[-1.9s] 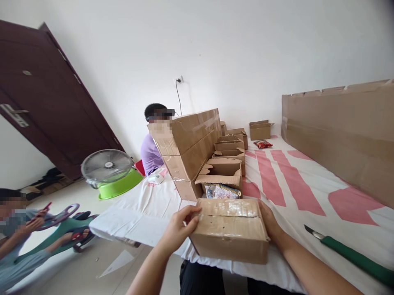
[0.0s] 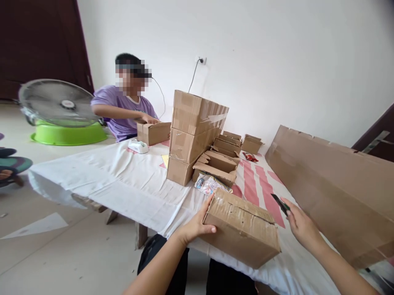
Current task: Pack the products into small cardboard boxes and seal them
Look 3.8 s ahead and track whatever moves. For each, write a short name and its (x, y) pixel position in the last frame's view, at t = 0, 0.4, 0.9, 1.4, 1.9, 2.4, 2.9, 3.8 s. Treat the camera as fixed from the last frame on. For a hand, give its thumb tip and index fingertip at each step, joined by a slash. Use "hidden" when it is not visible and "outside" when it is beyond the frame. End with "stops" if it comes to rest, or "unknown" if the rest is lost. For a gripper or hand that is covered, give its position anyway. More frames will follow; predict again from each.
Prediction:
green utility knife: (284, 208) (233, 202) (233, 203) (260, 216) (289, 229) (299, 252) (294, 260) (294, 260)
right hand: (287, 212)/(279, 200) (235, 200)/(221, 192) (237, 202)/(223, 195) (261, 214)/(241, 210) (293, 227)/(273, 222) (297, 254)/(285, 242) (271, 203)/(267, 202) (227, 203)/(216, 200)

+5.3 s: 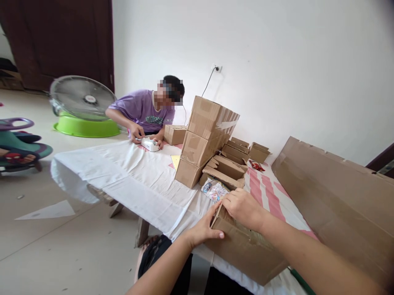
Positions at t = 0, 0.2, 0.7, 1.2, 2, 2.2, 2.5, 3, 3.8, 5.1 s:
small cardboard box with notched flaps: (249, 244) (249, 244) (250, 245) (250, 245) (248, 238) stops
right hand: (226, 206)/(227, 208) (228, 207)/(228, 209) (231, 200)/(230, 203) (231, 205)/(228, 205) (271, 195)/(270, 198) (307, 246)/(307, 253) outside unknown

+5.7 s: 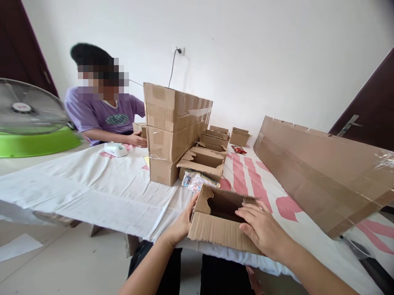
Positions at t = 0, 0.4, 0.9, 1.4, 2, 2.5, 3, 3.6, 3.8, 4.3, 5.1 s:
small cardboard box with notched flaps: (225, 220) (228, 215) (230, 214) (228, 215) (221, 235) (221, 231) (220, 233) (212, 209) (215, 208) (214, 207) (211, 206)
green and white drink carton: hidden hidden hidden (244, 225) (244, 225) (245, 235) (237, 237) (234, 189) (225, 173) (222, 162) (241, 167)
left hand: (205, 218)/(201, 190) (208, 222)/(203, 190) (202, 223)/(201, 192) (226, 215)/(218, 215) (183, 235)/(187, 234) (224, 242)/(224, 230) (220, 250)/(222, 227) (217, 199)/(219, 182) (209, 179)/(216, 164) (209, 169)/(212, 153) (198, 181)/(199, 176)
right hand: (238, 227)/(233, 216) (255, 211)/(250, 202) (248, 228)/(250, 192) (246, 232)/(248, 196) (247, 272)/(259, 224) (245, 268)/(256, 224) (244, 273)/(254, 227) (232, 219)/(235, 193) (238, 198)/(240, 174) (220, 171)/(222, 158) (237, 176)/(239, 162)

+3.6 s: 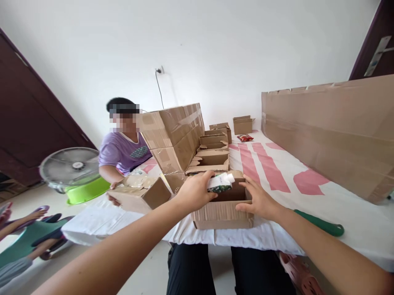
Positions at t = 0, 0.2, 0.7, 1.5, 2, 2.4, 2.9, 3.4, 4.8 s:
small cardboard box with notched flaps: (223, 203) (222, 202) (221, 202) (220, 201) (210, 193) (213, 188) (221, 186) (223, 183) (230, 183)
green and white drink carton: (220, 182) (209, 169) (213, 158) (224, 158) (208, 245) (214, 214) (217, 210) (217, 207) hidden
open empty cardboard box: (211, 161) (211, 161) (211, 161) (211, 161) (211, 161) (211, 161) (211, 161) (211, 161) (217, 154)
left hand: (215, 194)/(214, 178) (204, 177)/(207, 163) (207, 168)/(207, 153) (202, 182)/(202, 177) (194, 176)/(194, 173) (196, 176)/(196, 170) (204, 176)/(203, 167) (205, 168)/(208, 160) unknown
right hand: (235, 209)/(238, 183) (233, 188)/(235, 164) (217, 167)/(217, 153) (230, 168)/(230, 153) (221, 250)/(210, 223) (223, 222)/(218, 207) (225, 218)/(222, 204) (226, 215)/(223, 200) (215, 155)/(211, 145)

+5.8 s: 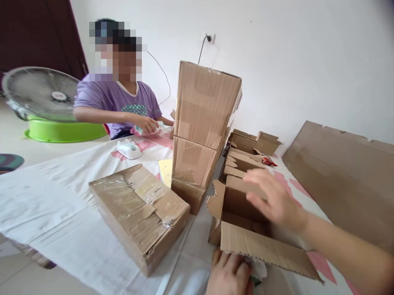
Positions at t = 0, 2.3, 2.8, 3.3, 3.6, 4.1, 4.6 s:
green utility knife: outside outside outside outside outside outside (389, 292)
green and white drink carton: hidden (228, 203) (238, 205) stops
small cardboard box with torn taped seam: (140, 215) (140, 215) (145, 217) (178, 246) (234, 275) outside outside
right hand: (249, 195)/(242, 181) (228, 209)/(225, 200) (161, 260)/(172, 216) (246, 274)/(232, 269) (299, 290)/(283, 273) outside (390, 293)/(356, 256)

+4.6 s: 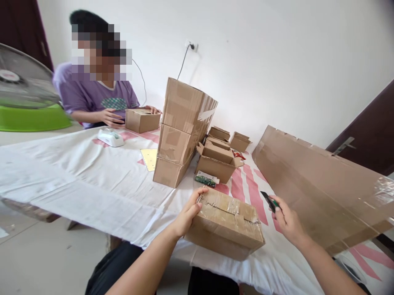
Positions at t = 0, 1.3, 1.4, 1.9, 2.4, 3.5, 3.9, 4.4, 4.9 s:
green utility knife: (273, 205) (281, 226) (286, 229) (280, 260) stops
left hand: (202, 203)/(207, 191) (202, 202)/(208, 191) (203, 202)/(208, 190) (199, 201)/(203, 200) (199, 203)/(205, 205) (202, 204)/(209, 205) stops
right hand: (275, 207)/(268, 197) (288, 225)/(272, 224) (290, 228)/(275, 224) (268, 225)/(264, 223) (254, 207)/(248, 208) (259, 214)/(258, 219) (258, 208)/(259, 217) (273, 248)/(270, 253) (316, 286)/(312, 288)

